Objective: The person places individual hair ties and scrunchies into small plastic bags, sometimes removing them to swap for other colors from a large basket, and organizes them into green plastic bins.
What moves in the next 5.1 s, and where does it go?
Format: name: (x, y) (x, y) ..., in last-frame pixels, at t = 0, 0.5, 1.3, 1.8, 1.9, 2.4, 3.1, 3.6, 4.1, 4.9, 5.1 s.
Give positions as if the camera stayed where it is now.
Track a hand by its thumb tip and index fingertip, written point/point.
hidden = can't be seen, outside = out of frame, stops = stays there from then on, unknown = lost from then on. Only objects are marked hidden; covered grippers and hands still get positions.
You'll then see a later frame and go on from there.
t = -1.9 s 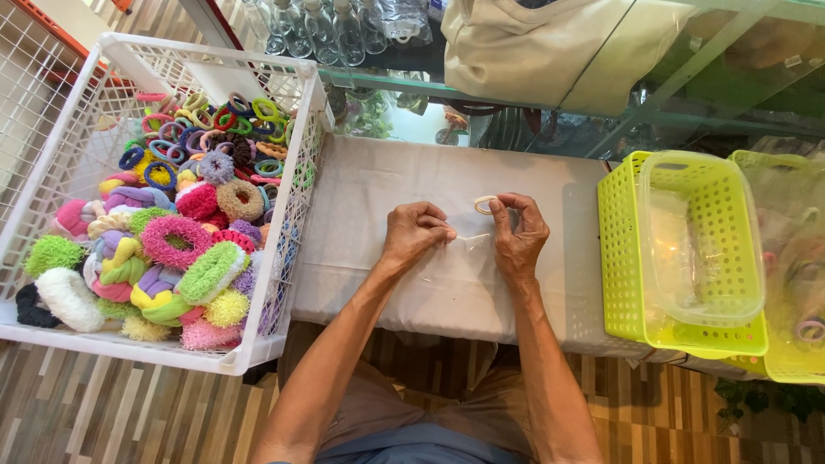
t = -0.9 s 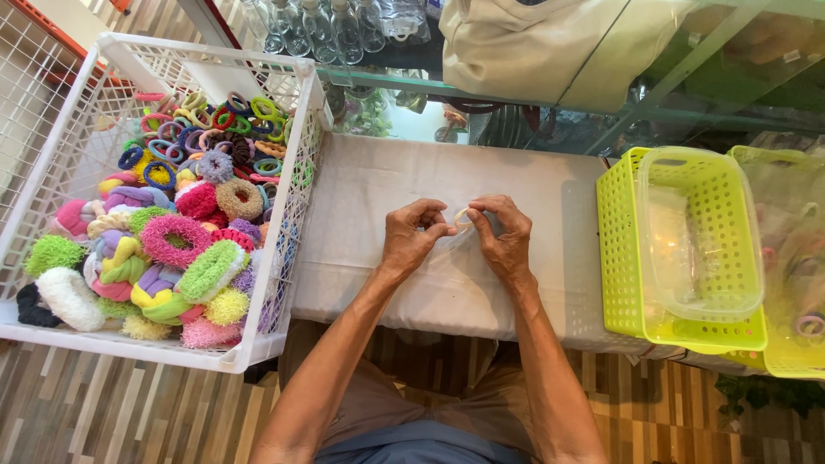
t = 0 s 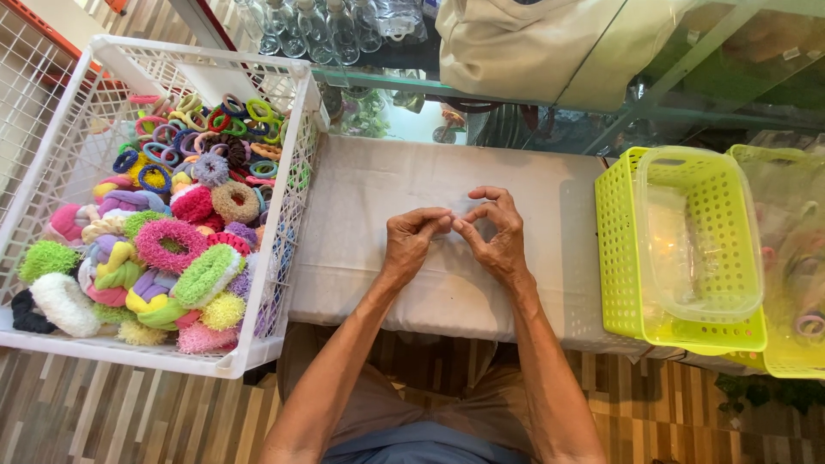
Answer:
cream hair tie: hidden hidden (454, 221) (455, 223) (458, 218) (465, 226) (459, 222) (459, 229) (458, 238) (455, 233) (463, 226)
left hand: (444, 219)/(448, 212) (446, 221)/(452, 213) (437, 218)/(439, 207) (441, 220)/(441, 211) (441, 221)/(441, 210) (451, 235)/(451, 220) (453, 234)/(452, 221) (447, 227)/(450, 217) (444, 227)/(444, 220) (437, 216)/(434, 208) (434, 213)/(431, 202)
right hand: (457, 223)/(468, 221) (452, 230)/(461, 228) (466, 217)/(470, 215) (470, 215)/(472, 214) (479, 212)/(481, 212) (485, 212)/(488, 208) (481, 210)/(489, 216) (471, 213)/(476, 211) (463, 218)/(469, 220) (469, 214)/(471, 211) (479, 209)/(479, 210)

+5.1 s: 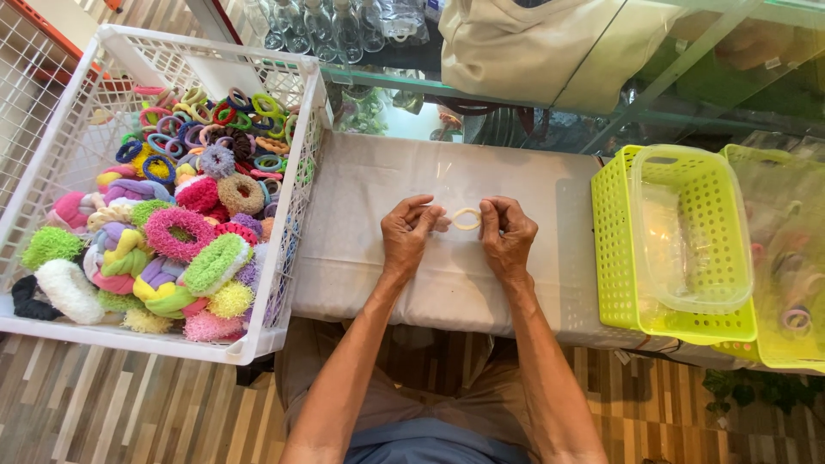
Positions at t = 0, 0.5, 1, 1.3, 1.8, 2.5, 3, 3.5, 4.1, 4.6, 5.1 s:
cream hair tie: (465, 219) (487, 222) (583, 229) (812, 247) outside (816, 313) stops
small clear plastic bag: (462, 209) (482, 205) (581, 213) (818, 223) outside (807, 290) (809, 296) stops
small clear plastic bag: hidden hidden hidden hidden hidden hidden hidden hidden hidden (675, 232) (679, 197)
left hand: (436, 207)/(433, 197) (448, 212)/(447, 205) stops
right hand: (482, 203)/(482, 204) (503, 210)/(503, 205) (612, 216)/(609, 211) outside outside (777, 307)/(805, 303) (725, 219)/(733, 213) (651, 240)/(663, 236) (656, 234)/(675, 233) (696, 219)/(698, 221) (678, 202)/(704, 191)

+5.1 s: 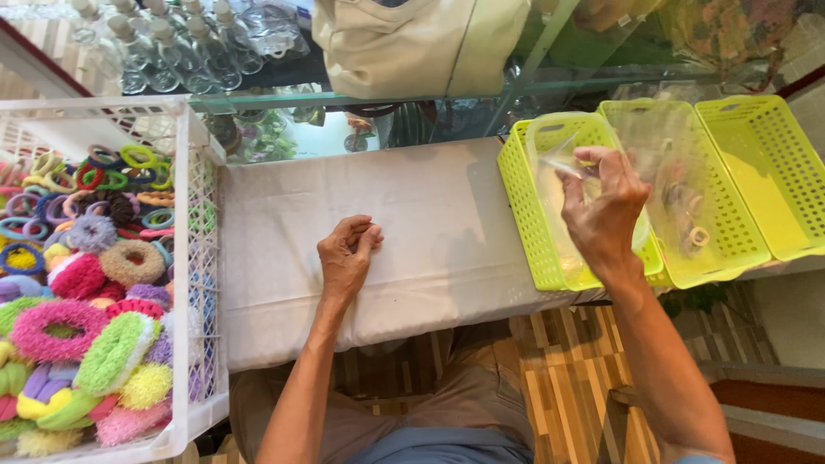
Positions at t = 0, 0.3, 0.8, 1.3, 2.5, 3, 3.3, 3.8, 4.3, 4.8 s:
small clear plastic bag: (565, 165) (446, 220) (394, 231) (397, 235) (390, 233) (390, 230) (396, 237) (389, 232) (383, 244) (385, 248)
left hand: (373, 227)/(370, 220) (385, 235)/(372, 219) (375, 232)/(369, 220) (380, 234)/(370, 215) (357, 400)/(322, 388) (272, 429)/(247, 425) unknown
right hand: (565, 169)/(582, 156) (448, 216)/(470, 183) (408, 230)/(419, 210) (413, 219)/(414, 222) (413, 216)/(414, 221) (414, 213)/(415, 218) (414, 217)/(416, 220) (410, 226)/(408, 208) (393, 239)/(391, 230) (388, 226)/(390, 221)

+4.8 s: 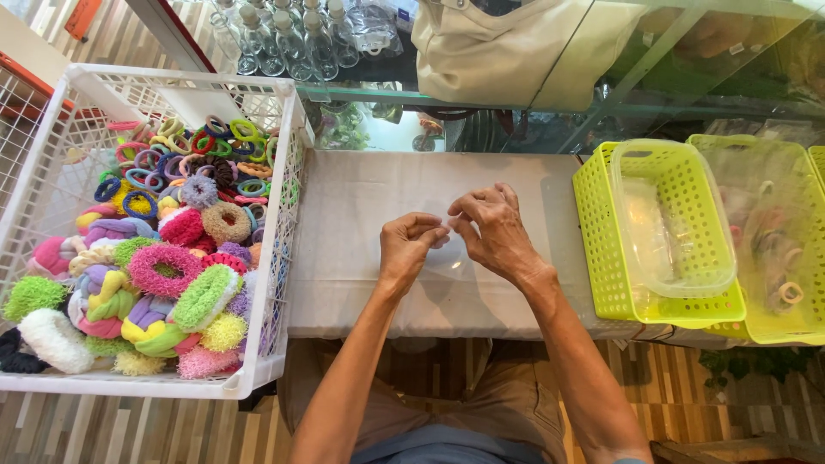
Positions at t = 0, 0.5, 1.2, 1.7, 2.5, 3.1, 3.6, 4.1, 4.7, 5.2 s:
small clear plastic bag: (447, 242) (447, 237) (442, 232) (441, 226) (441, 226) (440, 229) (438, 229) (443, 232) stops
dark blue hair tie: (139, 205) (139, 205) (139, 205) (139, 205) (139, 205) hidden hidden (156, 165) (300, 203) (393, 229)
left hand: (444, 230)/(441, 222) (437, 238)/(443, 230) (430, 237)/(414, 214) (428, 240)/(424, 238) (239, 179)/(238, 183) (142, 200)/(145, 193) (137, 182)/(148, 180) (135, 167)/(146, 160) (292, 200)/(295, 189) (384, 226)/(390, 217)
right hand: (455, 221)/(458, 217) (456, 229)/(461, 226) (456, 227)/(471, 206) (455, 228)/(468, 208) (455, 229)/(462, 216) (457, 230)/(464, 217) (457, 229)/(464, 216) (461, 227)/(468, 216) (459, 225)/(466, 214) (454, 227)/(479, 190)

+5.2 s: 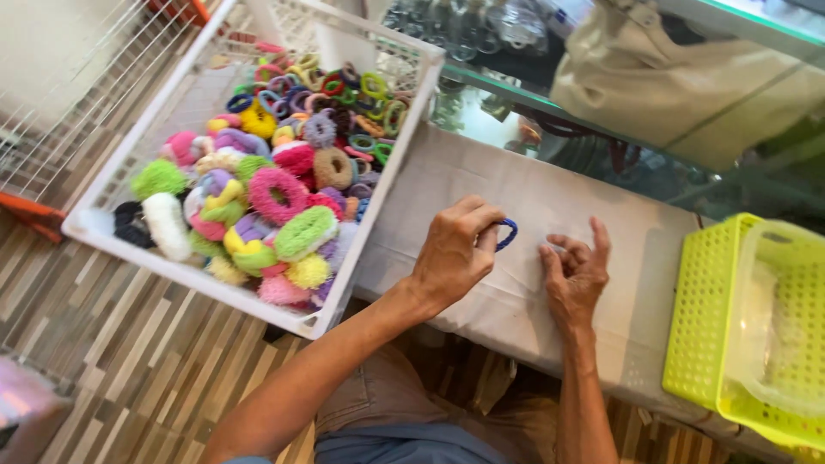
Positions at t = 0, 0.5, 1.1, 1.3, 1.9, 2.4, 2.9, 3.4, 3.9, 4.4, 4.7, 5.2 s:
small clear plastic bag: (531, 251) (537, 256) (522, 262) (523, 256) (536, 259) (527, 269) (530, 259) (531, 264) (532, 258) stops
dark blue hair tie: (503, 233) (531, 241) (542, 256) (548, 252) (558, 253) (562, 253) (556, 255) (550, 253) (555, 253) (556, 249) (572, 235) (548, 230)
left hand: (494, 227)/(503, 220) (527, 230)/(530, 224) (525, 234)/(523, 213) (528, 238)/(526, 229) (526, 243)/(530, 230) (528, 236)/(527, 232) (526, 237)/(531, 232) (522, 235)/(518, 225) (518, 234)/(530, 227) (514, 228)/(521, 223) (520, 232)/(528, 233) (522, 236)/(531, 232)
right hand: (546, 248)/(587, 220) (556, 244)/(547, 238) (555, 246)/(550, 245) (561, 246)/(557, 243) (568, 243)/(567, 239) (569, 244)/(568, 239) (563, 246)/(566, 242) (558, 247)/(563, 237) (561, 246)/(564, 236) (562, 244)/(566, 237) (581, 231)/(590, 228) (560, 226)/(564, 220)

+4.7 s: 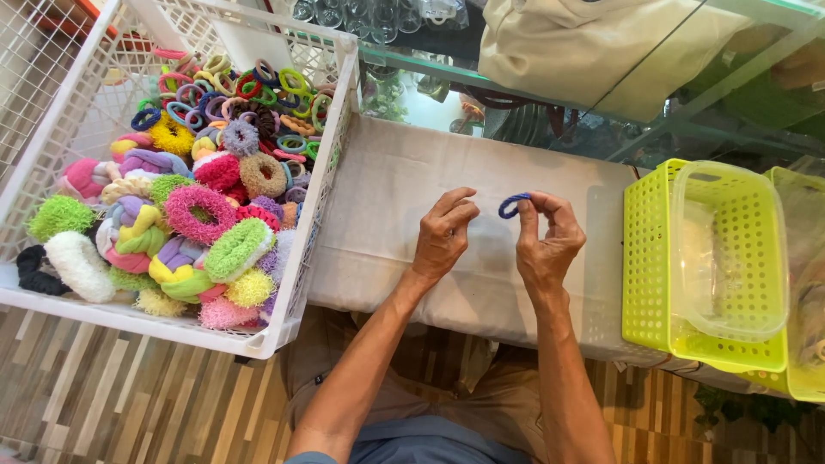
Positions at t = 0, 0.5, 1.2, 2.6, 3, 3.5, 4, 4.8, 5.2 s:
dark blue hair tie: (514, 206) (491, 204) (486, 208) (491, 215) (488, 237) (485, 238) stops
right hand: (522, 201)/(530, 197) (502, 199)/(504, 193) (498, 205)/(496, 197) (498, 224)/(494, 210) (484, 245)/(487, 227) (490, 244)/(490, 235) (484, 255)/(486, 246) (494, 241)/(492, 231) (496, 232)/(517, 201)

